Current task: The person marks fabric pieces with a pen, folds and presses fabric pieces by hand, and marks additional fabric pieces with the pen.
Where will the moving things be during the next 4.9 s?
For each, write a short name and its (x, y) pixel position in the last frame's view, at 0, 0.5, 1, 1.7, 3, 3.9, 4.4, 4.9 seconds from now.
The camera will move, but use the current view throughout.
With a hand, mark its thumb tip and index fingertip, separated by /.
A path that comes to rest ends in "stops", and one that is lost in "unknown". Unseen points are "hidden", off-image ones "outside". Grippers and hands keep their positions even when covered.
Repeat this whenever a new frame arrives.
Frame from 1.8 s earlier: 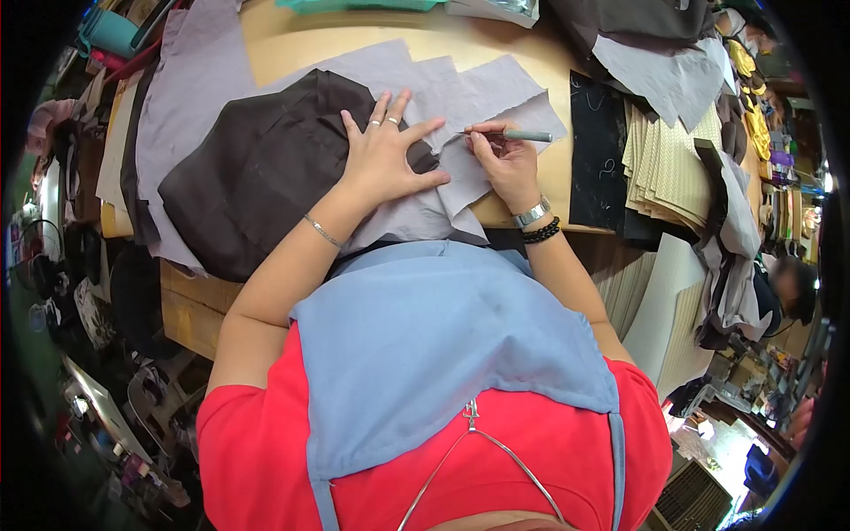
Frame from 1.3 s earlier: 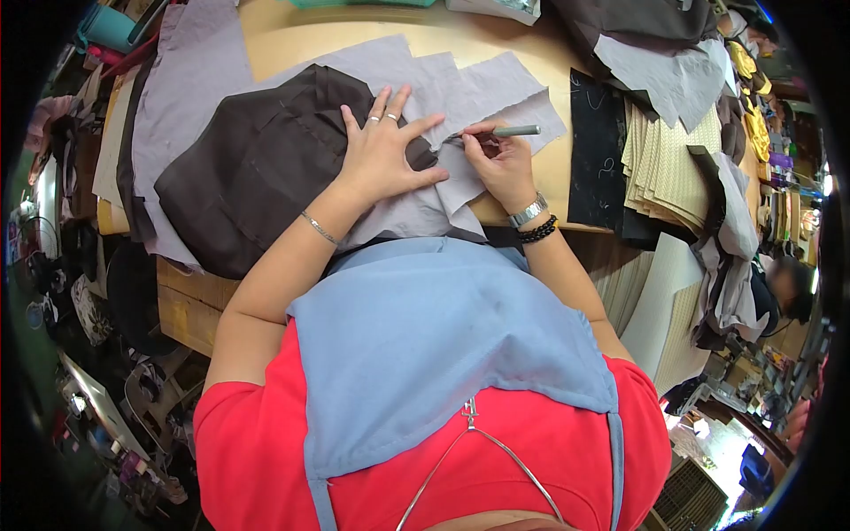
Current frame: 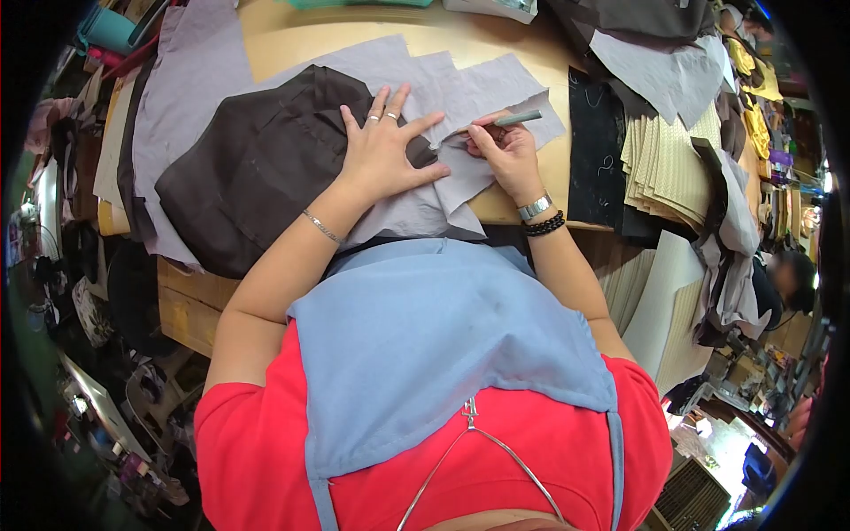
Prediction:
grey pen: (502, 121) (507, 120) (495, 122) (497, 119) (516, 118) (548, 108) (566, 96) (580, 91)
dark brown sewn fabric piece with lilac backing: (339, 157) hidden hidden (340, 155) (350, 154) (362, 155) stops
right hand: (472, 130)/(473, 124) (475, 127)/(479, 123) (466, 134)/(467, 129) (471, 130)/(470, 125) (492, 123)/(497, 116) (524, 105)/(527, 103) (540, 92)/(544, 91) (557, 84)/(561, 84)

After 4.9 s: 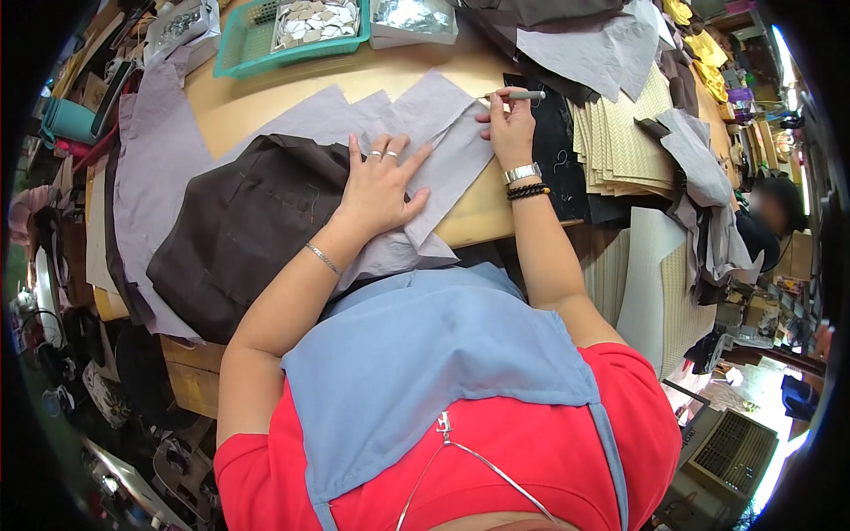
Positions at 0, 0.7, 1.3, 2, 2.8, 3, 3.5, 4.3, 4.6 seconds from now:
grey pen: (517, 96) (477, 128) (512, 101) (556, 100) (538, 105) stops
left hand: (422, 191)/(426, 148) (422, 190)/(429, 147) (422, 191)/(430, 147) (443, 183)/(437, 135) (465, 158)/(461, 112) (457, 163)/(451, 118) (458, 166)/(453, 126) (470, 156)/(465, 108) (472, 153)/(466, 105)
right hand: (492, 96)/(497, 94) (454, 134)/(459, 128) (486, 104)/(491, 102) (546, 124)/(554, 112) (483, 130)/(477, 118) (481, 132)/(474, 119) (476, 134)/(469, 119) (480, 128)/(478, 105) (480, 126)/(482, 103)

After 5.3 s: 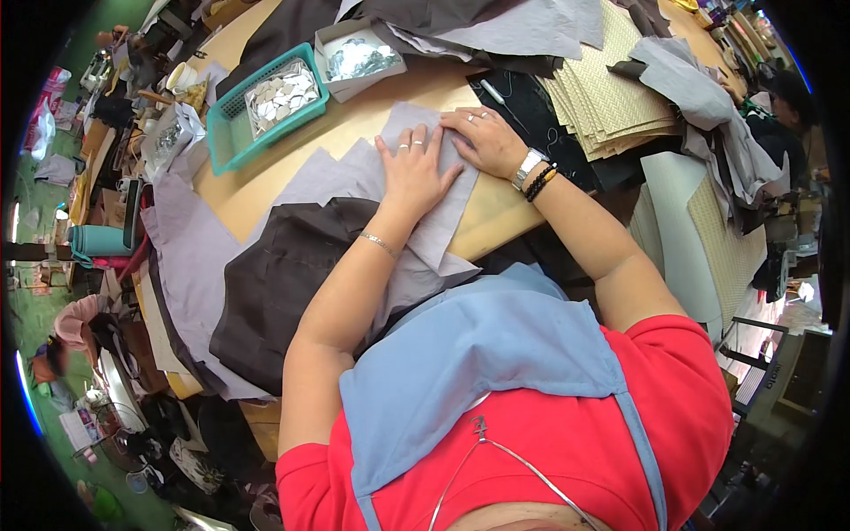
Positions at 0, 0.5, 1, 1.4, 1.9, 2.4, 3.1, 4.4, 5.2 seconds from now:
dark brown sewn fabric piece with lilac backing: (345, 246) (346, 246) (340, 248) (340, 247) (335, 249) (336, 251) (338, 254) (335, 266) (339, 259)
left hand: (460, 167)/(437, 127) (449, 183)/(428, 147) (445, 191)/(426, 157) (448, 184)/(429, 151) (447, 185)/(428, 152) (445, 187)/(427, 155) (422, 234)/(402, 208) (407, 247)/(395, 234) (406, 246)/(396, 226)
right hand: (459, 141)/(445, 121) (457, 143)/(442, 125) (456, 142)/(445, 117) (458, 143)/(443, 123) (458, 140)/(444, 112) (454, 148)/(438, 137) (455, 164)/(428, 157) (433, 214)/(397, 213) (450, 169)/(433, 147)

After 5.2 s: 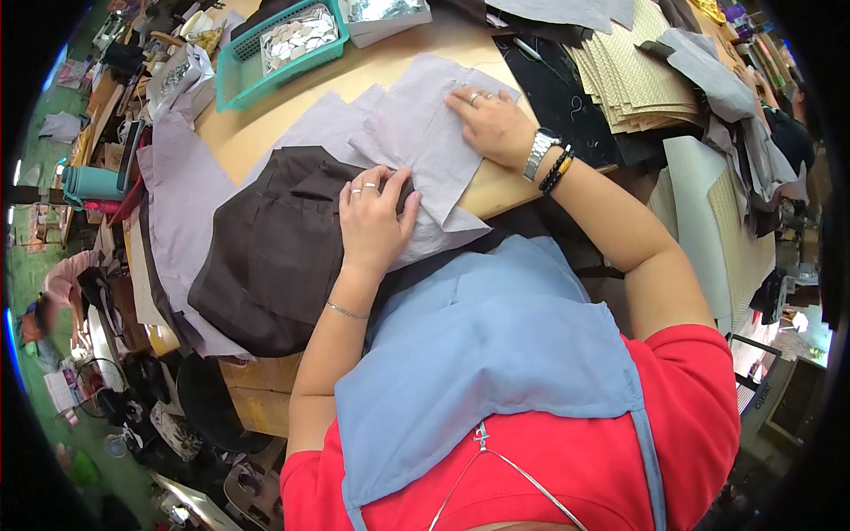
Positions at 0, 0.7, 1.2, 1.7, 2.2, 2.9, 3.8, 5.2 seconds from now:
dark brown sewn fabric piece with lilac backing: (339, 203) (329, 207) (340, 204) (324, 210) (326, 210) (337, 182) (348, 175) (351, 185)
left hand: (415, 194)/(406, 171) (432, 203)/(404, 174) (450, 143)/(440, 133) (369, 148)/(380, 128) (364, 131)/(364, 118) (360, 93)/(358, 80) (372, 77)/(362, 69) (349, 75)/(358, 74)
right hand: (469, 123)/(452, 98) (467, 96)/(475, 63) (527, 95)/(525, 73) (416, 109)/(407, 95) (423, 113)/(411, 102) (418, 83)/(412, 73) (425, 67)/(421, 71) (444, 46)/(413, 59)

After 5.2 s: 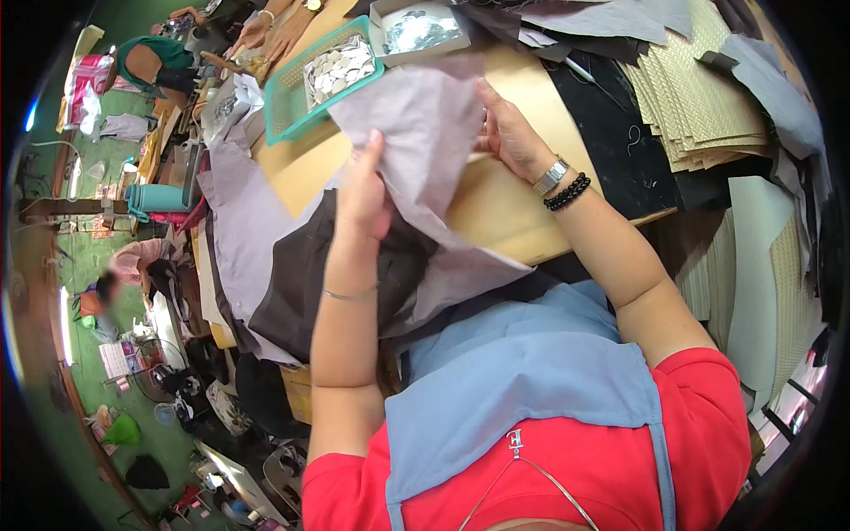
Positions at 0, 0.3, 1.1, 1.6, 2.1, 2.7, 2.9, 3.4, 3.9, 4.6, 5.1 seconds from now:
dark brown sewn fabric piece with lilac backing: (388, 232) (395, 201) (367, 189) (371, 206) (366, 193) (402, 212) (415, 195) (427, 168) (425, 166) stops
left hand: (374, 127)/(389, 118) (210, 76)/(229, 45) (141, 243)/(146, 253) (409, 267)/(422, 259) (334, 203)/(363, 173) (452, 340)/(451, 334) (411, 334)/(410, 325) (425, 340)/(420, 332) (449, 324)/(444, 315) (462, 317)/(457, 310) (464, 320)/(460, 312)
right hand: (477, 81)/(452, 91) (454, 111)/(421, 134) (513, 43)/(511, 23) (510, 200)/(511, 183) (464, 267)/(456, 184) (483, 174)/(504, 83) (548, 167)/(521, 95) (524, 161)/(484, 96) (520, 165)/(482, 102) (519, 167)/(478, 108) (519, 164)/(477, 110)

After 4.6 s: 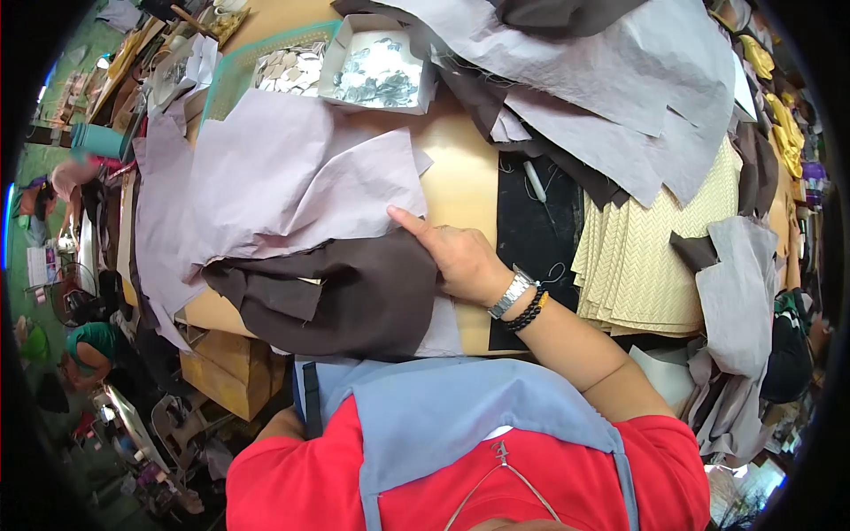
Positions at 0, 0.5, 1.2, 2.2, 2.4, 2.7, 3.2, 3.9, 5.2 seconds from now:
dark brown sewn fabric piece with lilac backing: (325, 242) (322, 242) (322, 243) (331, 242) (332, 242) (333, 236) (329, 238) (311, 255) (271, 248)
right hand: (417, 269)/(394, 205) (418, 267)/(393, 207) (428, 271)/(392, 213) (431, 265)/(400, 200) (432, 261)/(400, 198) (435, 264)/(403, 196) (439, 253)/(412, 183) (453, 296)/(466, 222) (422, 287)/(418, 280)

